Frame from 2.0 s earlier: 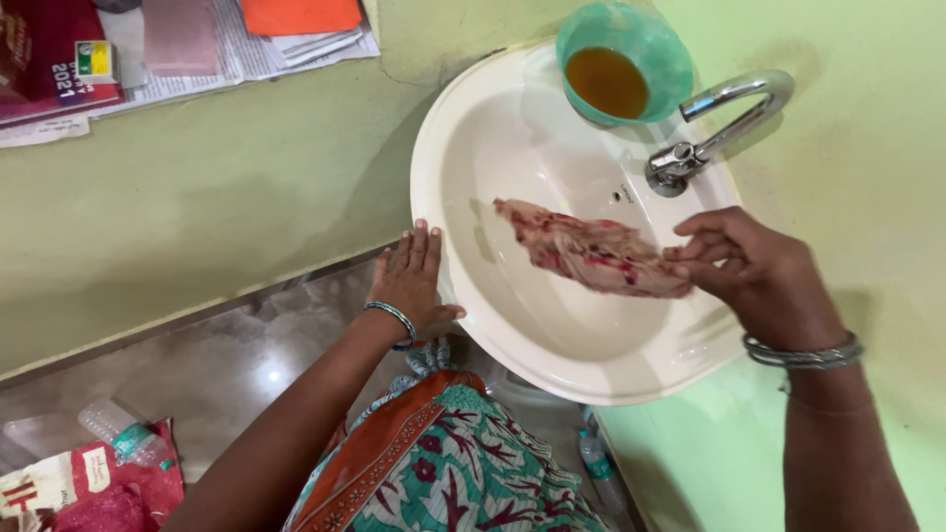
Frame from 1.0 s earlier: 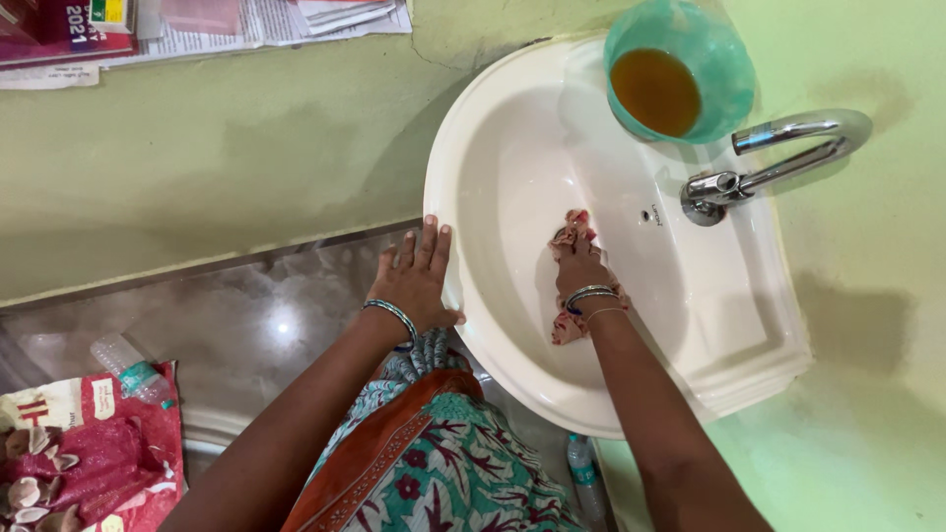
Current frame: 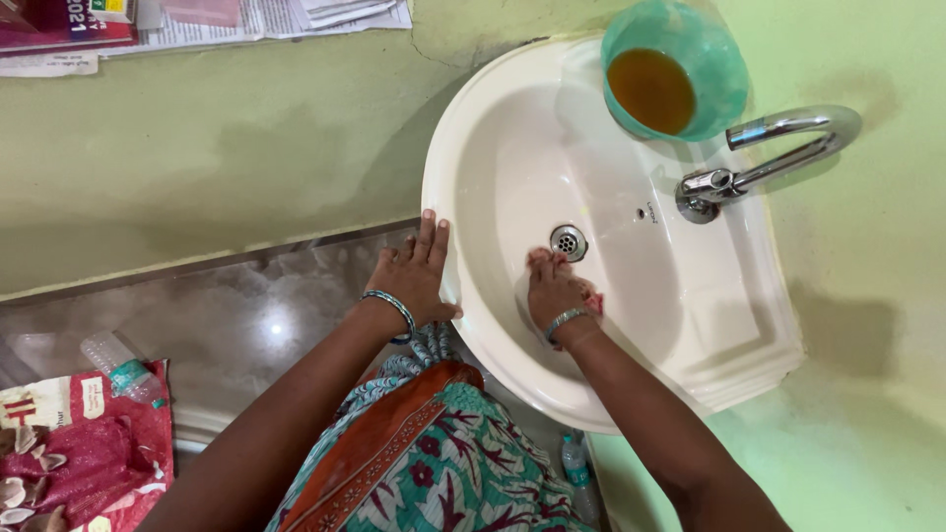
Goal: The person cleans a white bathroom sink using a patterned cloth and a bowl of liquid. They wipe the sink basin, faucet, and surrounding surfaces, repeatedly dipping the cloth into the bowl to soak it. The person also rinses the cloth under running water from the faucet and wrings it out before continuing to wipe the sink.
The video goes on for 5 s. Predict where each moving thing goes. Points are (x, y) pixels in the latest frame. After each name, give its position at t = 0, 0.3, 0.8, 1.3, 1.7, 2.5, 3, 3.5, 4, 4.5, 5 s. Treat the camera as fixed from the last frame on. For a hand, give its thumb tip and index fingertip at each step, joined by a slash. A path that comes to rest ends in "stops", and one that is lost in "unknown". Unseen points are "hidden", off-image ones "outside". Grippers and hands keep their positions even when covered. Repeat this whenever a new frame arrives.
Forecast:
red and beige patterned cloth: (569, 282) (576, 254) (570, 316) (633, 280) (565, 182) (545, 336) (463, 196) (528, 111) (496, 206) (584, 356) (646, 325)
right hand: (540, 293)/(542, 264) (567, 253)/(572, 222) (561, 332)/(573, 306) (645, 332)/(617, 279) (561, 149)/(559, 133) (568, 367)/(560, 321) (466, 223)/(458, 191) (530, 125)/(531, 94) (486, 224)/(491, 198) (601, 382)/(587, 362) (658, 350)/(649, 317)

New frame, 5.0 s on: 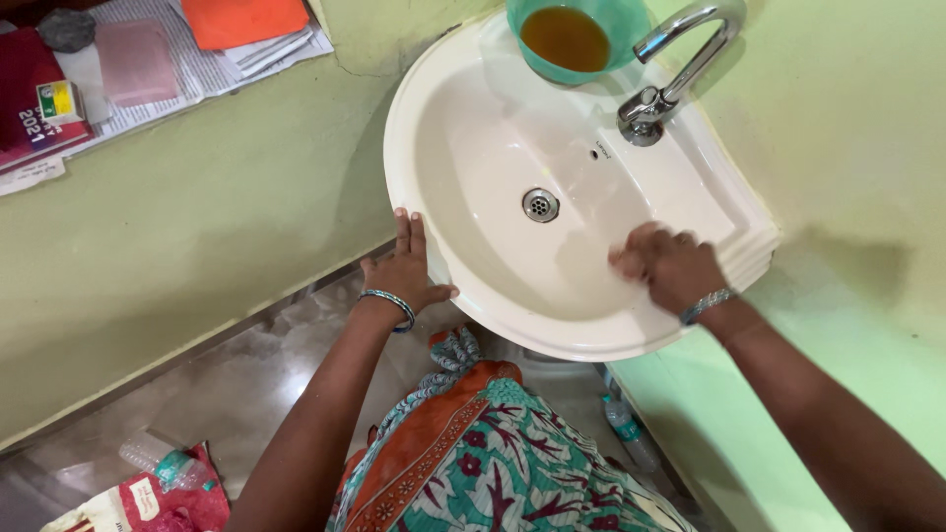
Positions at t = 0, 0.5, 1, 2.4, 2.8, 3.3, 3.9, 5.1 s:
red and beige patterned cloth: (633, 257) (510, 295) (427, 165) (512, 221) (518, 204) (454, 186) (542, 138) (638, 289)
left hand: (455, 296)/(412, 215) (456, 297)/(412, 218) (429, 330)/(384, 273) (495, 240)/(485, 204) (498, 235)/(489, 202) (502, 234)/(497, 207) (499, 236)/(497, 223) (532, 77)/(519, 77)
right hand: (651, 277)/(632, 249) (503, 324)/(500, 300) (437, 191)/(420, 167) (527, 240)/(513, 203) (502, 246)/(490, 226) (466, 211)/(455, 204) (549, 164)/(536, 141) (641, 315)/(639, 298)

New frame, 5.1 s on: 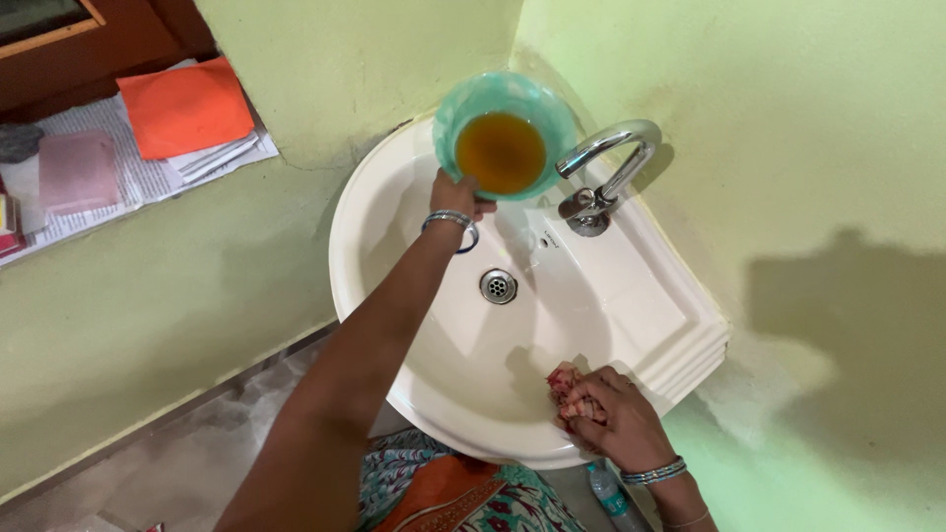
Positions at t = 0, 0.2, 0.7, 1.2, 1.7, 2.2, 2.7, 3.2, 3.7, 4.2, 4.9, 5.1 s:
red and beige patterned cloth: (573, 396) (560, 392) (515, 383) (522, 342) (490, 181) (498, 126) (470, 198) (488, 227) (476, 266) (462, 301) (466, 296) (477, 319)
green plastic bowl: (504, 136) (472, 187) (485, 290) stops
left hand: (474, 171)/(465, 167) (433, 222)/(429, 209) (437, 304)/(438, 284) (432, 313)/(416, 300) (410, 312)/(407, 294) (409, 312)/(405, 306) (404, 313)/(399, 312) (404, 309)/(399, 306) (406, 302)/(405, 294) (401, 302)/(401, 297) stops
right hand: (576, 426)/(575, 406) (559, 412)/(560, 390) (515, 413)/(510, 381) (541, 356)/(535, 331) (494, 196)/(506, 172) (480, 142)/(507, 104) (490, 218)/(472, 205) (485, 252)/(486, 231) (543, 229)/(534, 224) (474, 294)/(461, 278) (473, 293)/(474, 266) (481, 308)/(475, 296)

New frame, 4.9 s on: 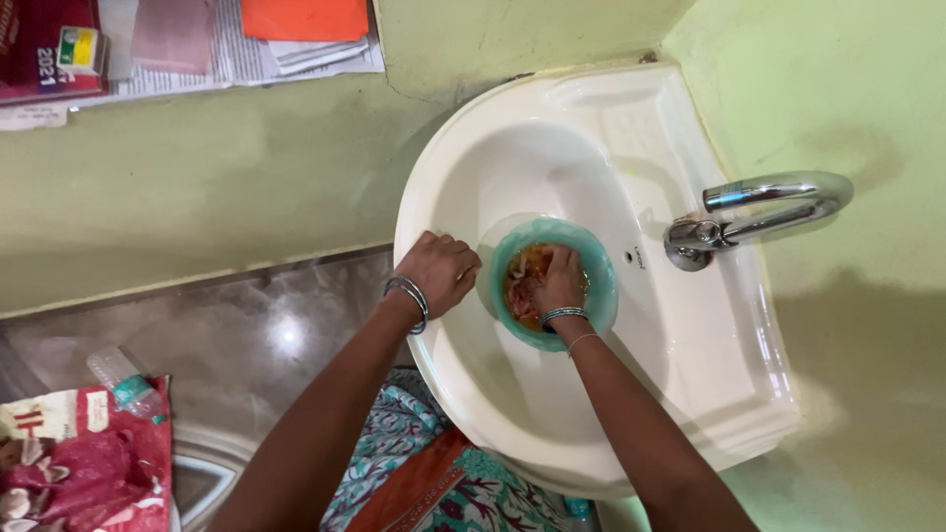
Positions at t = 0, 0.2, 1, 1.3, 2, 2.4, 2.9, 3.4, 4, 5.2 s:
red and beige patterned cloth: (529, 281) (532, 307) (719, 254) (640, 281) (532, 287) (540, 295) (699, 281) (687, 289) (538, 286) (567, 302)
left hand: (471, 272)/(470, 268) (472, 268)/(470, 267) (476, 266)/(475, 264) (476, 267)/(475, 266) (472, 272)/(471, 269) (471, 269)/(471, 266) (477, 269)/(475, 266) (475, 267)/(474, 266) (473, 272)/(470, 269) (535, 258)/(569, 264)
right hand: (537, 280)/(548, 253) (540, 297)/(538, 283) (912, 210)/(890, 225) (716, 213)/(727, 207) (517, 286)/(521, 269) (553, 276)/(543, 265) (799, 225)/(804, 211) (769, 199)/(761, 201) (527, 313)/(528, 275) (581, 322)/(590, 274)

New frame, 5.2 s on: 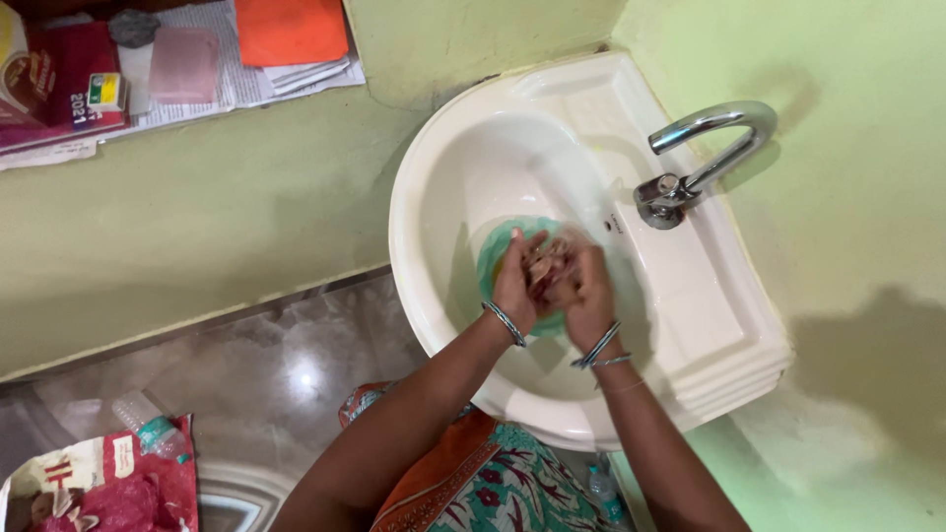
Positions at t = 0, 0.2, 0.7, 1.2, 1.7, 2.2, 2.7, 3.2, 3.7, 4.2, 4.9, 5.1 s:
red and beige patterned cloth: (550, 266) (532, 278) (547, 275) (566, 280) (552, 286) (550, 298) (584, 329) (644, 363) (547, 381) (551, 459) (737, 466) (731, 375)
left hand: (516, 232)/(550, 237) (516, 241)/(555, 247) (533, 245)/(558, 268) (552, 248)/(567, 268) (543, 263)/(552, 274) (545, 276)/(549, 298) (559, 312)/(558, 326) (595, 393)/(599, 351) (440, 339)/(456, 327) (525, 443)/(578, 426) (552, 438)/(569, 418) (571, 423)/(581, 405)
right hand: (561, 277)/(563, 231) (534, 300)/(537, 258) (550, 260)/(543, 242) (567, 243)/(543, 258) (556, 259)/(536, 269) (559, 269)/(536, 277) (643, 291)/(613, 301) (705, 337)/(687, 321) (654, 421)/(662, 384) (557, 482)/(555, 442) (804, 469)/(809, 448) (761, 383)/(776, 358)

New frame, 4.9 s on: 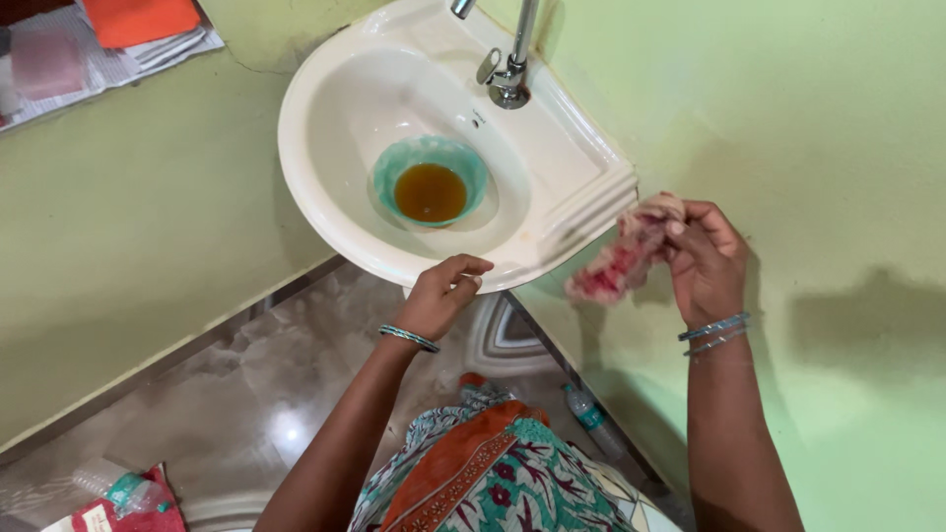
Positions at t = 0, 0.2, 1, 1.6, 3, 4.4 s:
red and beige patterned cloth: (627, 251) (621, 201) (530, 231) (585, 148) (537, 188) (549, 216)
left hand: (472, 282)/(485, 266) (487, 269)/(495, 256) (488, 238)/(491, 221) (485, 227)/(487, 214) (476, 231)/(476, 227) (479, 243)/(477, 238)
right hand: (673, 228)/(673, 211) (646, 197)/(650, 171) (539, 262)/(538, 232) (601, 168)/(590, 140) (565, 206)/(538, 192) (576, 229)/(554, 212)

